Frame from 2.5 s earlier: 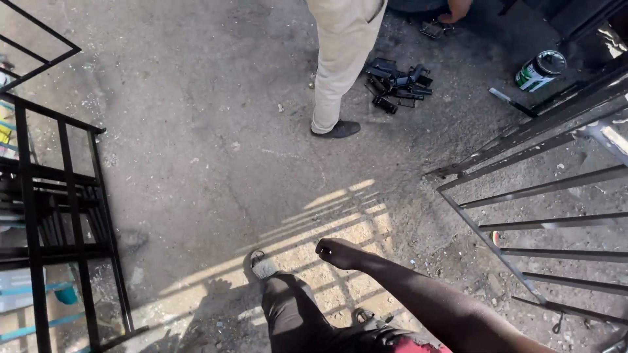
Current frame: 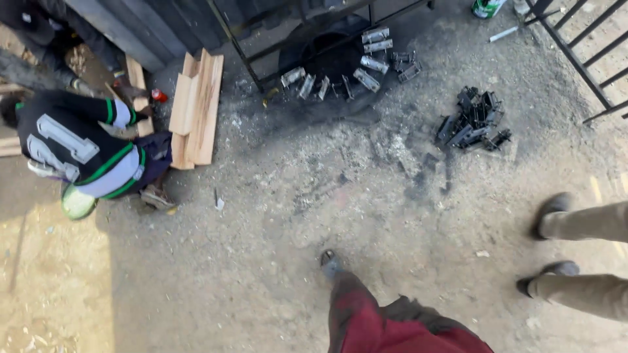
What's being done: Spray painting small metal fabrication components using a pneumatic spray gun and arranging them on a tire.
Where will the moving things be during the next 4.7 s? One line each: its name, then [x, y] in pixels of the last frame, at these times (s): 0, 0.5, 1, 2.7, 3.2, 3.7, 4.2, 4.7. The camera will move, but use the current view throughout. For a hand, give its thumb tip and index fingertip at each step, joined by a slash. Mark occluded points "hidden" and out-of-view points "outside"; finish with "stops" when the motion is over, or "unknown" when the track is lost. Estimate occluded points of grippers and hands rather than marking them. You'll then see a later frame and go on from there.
right hand: [557, 303]/[547, 298] [501, 273]/[495, 273] outside unknown

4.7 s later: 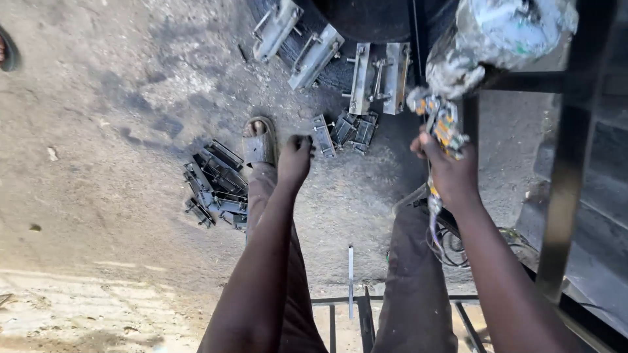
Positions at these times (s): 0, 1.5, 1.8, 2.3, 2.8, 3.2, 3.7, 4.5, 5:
pneumatic spray gun with paint cup: [453, 86] [396, 93] [397, 58] [424, 91] [436, 104] [484, 78] [488, 180] [480, 159] [463, 130]
angle-iron clamp bracket with bolts: [394, 78] [394, 78] [394, 78] [394, 78] [394, 78] [394, 78] [394, 61] [391, 63] [390, 68]
left hand: [306, 137]/[307, 141] [278, 134]/[283, 136] [266, 137]/[272, 139] [279, 131]/[285, 132] [297, 129]/[303, 131] [307, 121]/[313, 121] [394, 83]/[392, 85] [393, 80]/[388, 83] [386, 78]/[383, 80]
right hand: [420, 136]/[418, 136] [393, 136]/[403, 149] [391, 109]/[395, 120] [414, 136]/[423, 146] [431, 147]/[432, 160] [457, 121]/[458, 117] [459, 204]/[450, 201] [454, 188]/[451, 179] [443, 169]/[442, 170]

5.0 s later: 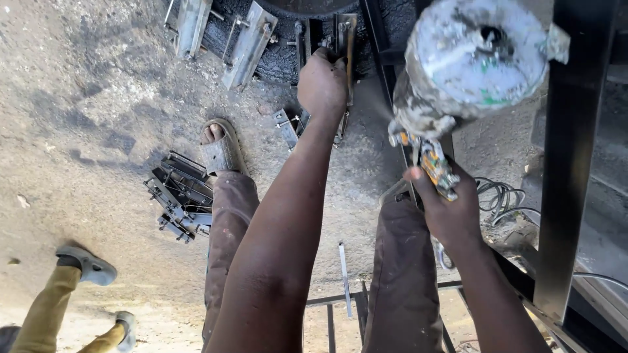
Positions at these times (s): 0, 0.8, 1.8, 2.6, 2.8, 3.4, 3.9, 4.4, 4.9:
pneumatic spray gun with paint cup: [432, 118] [419, 138] [431, 174] [426, 175] [425, 168] [447, 140] [429, 162] [449, 115] [438, 164]
angle-iron clamp bracket with bolts: [343, 47] [346, 55] [339, 41] [303, 54] [291, 56] [309, 71] [313, 71] [336, 94] [326, 84]
left hand: [340, 60]/[339, 63] [336, 62]/[336, 63] [347, 63]/[315, 49] [292, 61]/[291, 46] [279, 64]/[283, 47] [286, 81]/[295, 63] [295, 89]/[304, 66] [315, 109]/[325, 85] [308, 101]/[310, 78]
right hand: [412, 169]/[412, 169] [403, 186]/[396, 191] [412, 218]/[404, 213] [410, 217]/[403, 209] [406, 212]/[397, 207] [418, 189]/[403, 185] [414, 214]/[404, 214] [423, 171]/[409, 177] [418, 217]/[403, 214]

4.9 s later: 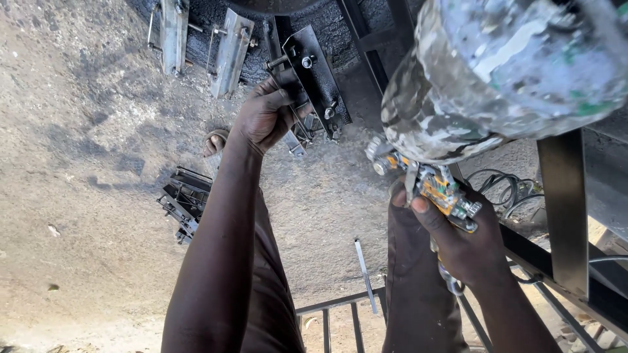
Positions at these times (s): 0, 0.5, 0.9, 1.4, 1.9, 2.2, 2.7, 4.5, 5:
pneumatic spray gun with paint cup: [432, 145] [434, 155] [421, 69] [376, 66] [379, 138] [378, 121] [323, 86] [373, 54] [385, 38]
angle-iron clamp bracket with bolts: [314, 80] [315, 82] [307, 82] [261, 55] [298, 179] [248, 198] [95, 216] hidden [117, 204]
angle-iron clamp bracket with bolts: [232, 53] [232, 53] [232, 53] [232, 53] [232, 53] [232, 53] [232, 53] outside outside
left hand: [298, 100]/[297, 77] [302, 102]/[304, 76] [299, 100]/[300, 75] [265, 64]/[262, 35] [306, 173]/[308, 165] [262, 204]/[268, 190] [166, 198]/[147, 188] outside outside
right hand: [416, 202]/[403, 201] [422, 207]/[409, 210] [402, 134]/[393, 138] [367, 133]/[359, 138] [384, 193]/[404, 204] [375, 177]/[367, 175] [318, 142]/[320, 140] [354, 123]/[340, 107] [355, 84]/[342, 75]

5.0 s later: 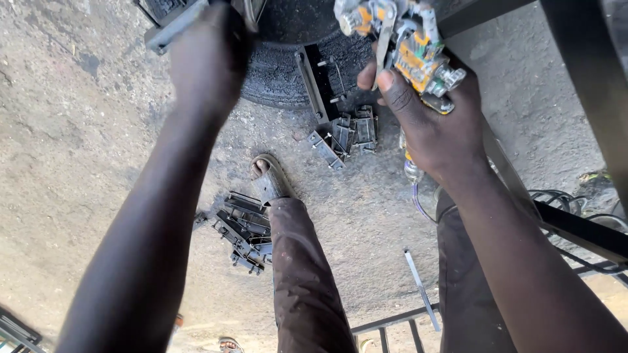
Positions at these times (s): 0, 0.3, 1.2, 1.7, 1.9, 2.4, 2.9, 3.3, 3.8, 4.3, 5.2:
pneumatic spray gun with paint cup: [407, 29] [409, 34] outside outside outside outside [357, 50] [349, 38] [364, 29] [366, 33] [384, 63]
angle-iron clamp bracket with bolts: [252, 14] [234, 8] [202, 8] outside outside outside [283, 89] [283, 94] [270, 69] [251, 40] [262, 58]
left hand: [247, 24]/[237, 25] [229, 32]/[223, 31] [153, 0]/outside outside outside [218, 9]/outside [289, 89]/[279, 101] [276, 95]/[273, 94] [262, 74]/[261, 81] [220, 36]/[229, 45] [222, 56]/[227, 45]
right hand: [384, 74]/[372, 70] [391, 99]/[379, 92] [360, 52]/[352, 17] [370, 65]/[359, 67] [378, 18]/[362, 2] [381, 19]/[369, 49] [356, 97]/[351, 115] [346, 106]/[332, 83] [349, 85]/[344, 97] [364, 93]/[358, 103] [380, 126]/[373, 141]

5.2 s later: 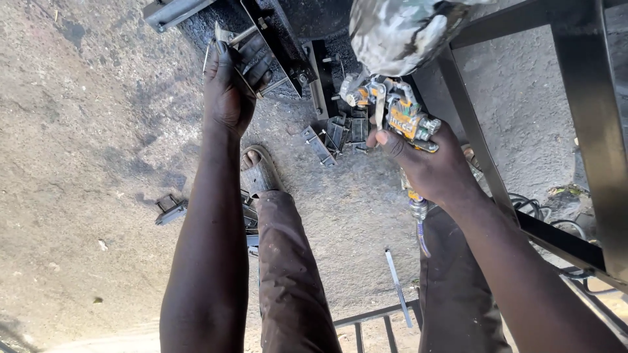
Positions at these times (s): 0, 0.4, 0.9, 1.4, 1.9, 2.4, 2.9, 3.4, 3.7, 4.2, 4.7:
pneumatic spray gun with paint cup: [391, 74] [407, 97] [387, 32] [373, 50] [378, 89] [370, 82] [391, 96] [408, 134] [435, 160] [429, 91] [418, 108]
angle-iron clamp bracket with bolts: [267, 54] [268, 53] [288, 76] [288, 76] [272, 62] [278, 59] [212, 120] [186, 195] stops
angle-iron clamp bracket with bolts: [322, 81] [322, 81] [322, 81] [322, 81] [322, 81] [322, 81] [322, 81] [322, 81] [318, 79] [332, 59] [313, 125]
left hand: [225, 47]/[231, 37] [224, 47]/[233, 44] [253, 64]/[263, 66] [257, 62]/[267, 71] [257, 55]/[267, 65] [270, 55]/[275, 72] [212, 131]/[209, 140] [239, 174]/[232, 172] [348, 85]/[340, 79] [317, 36]/[297, 39] [309, 111]/[306, 113]
right hand: [382, 134]/[373, 146] [387, 152]/[379, 157] [369, 82]/[363, 100] [365, 109]/[358, 120] [367, 145]/[363, 155] [362, 136]/[358, 147] [379, 148]/[373, 160] [396, 192]/[396, 193] [418, 205]/[410, 197] [415, 147]/[404, 141] [409, 158]/[400, 152]

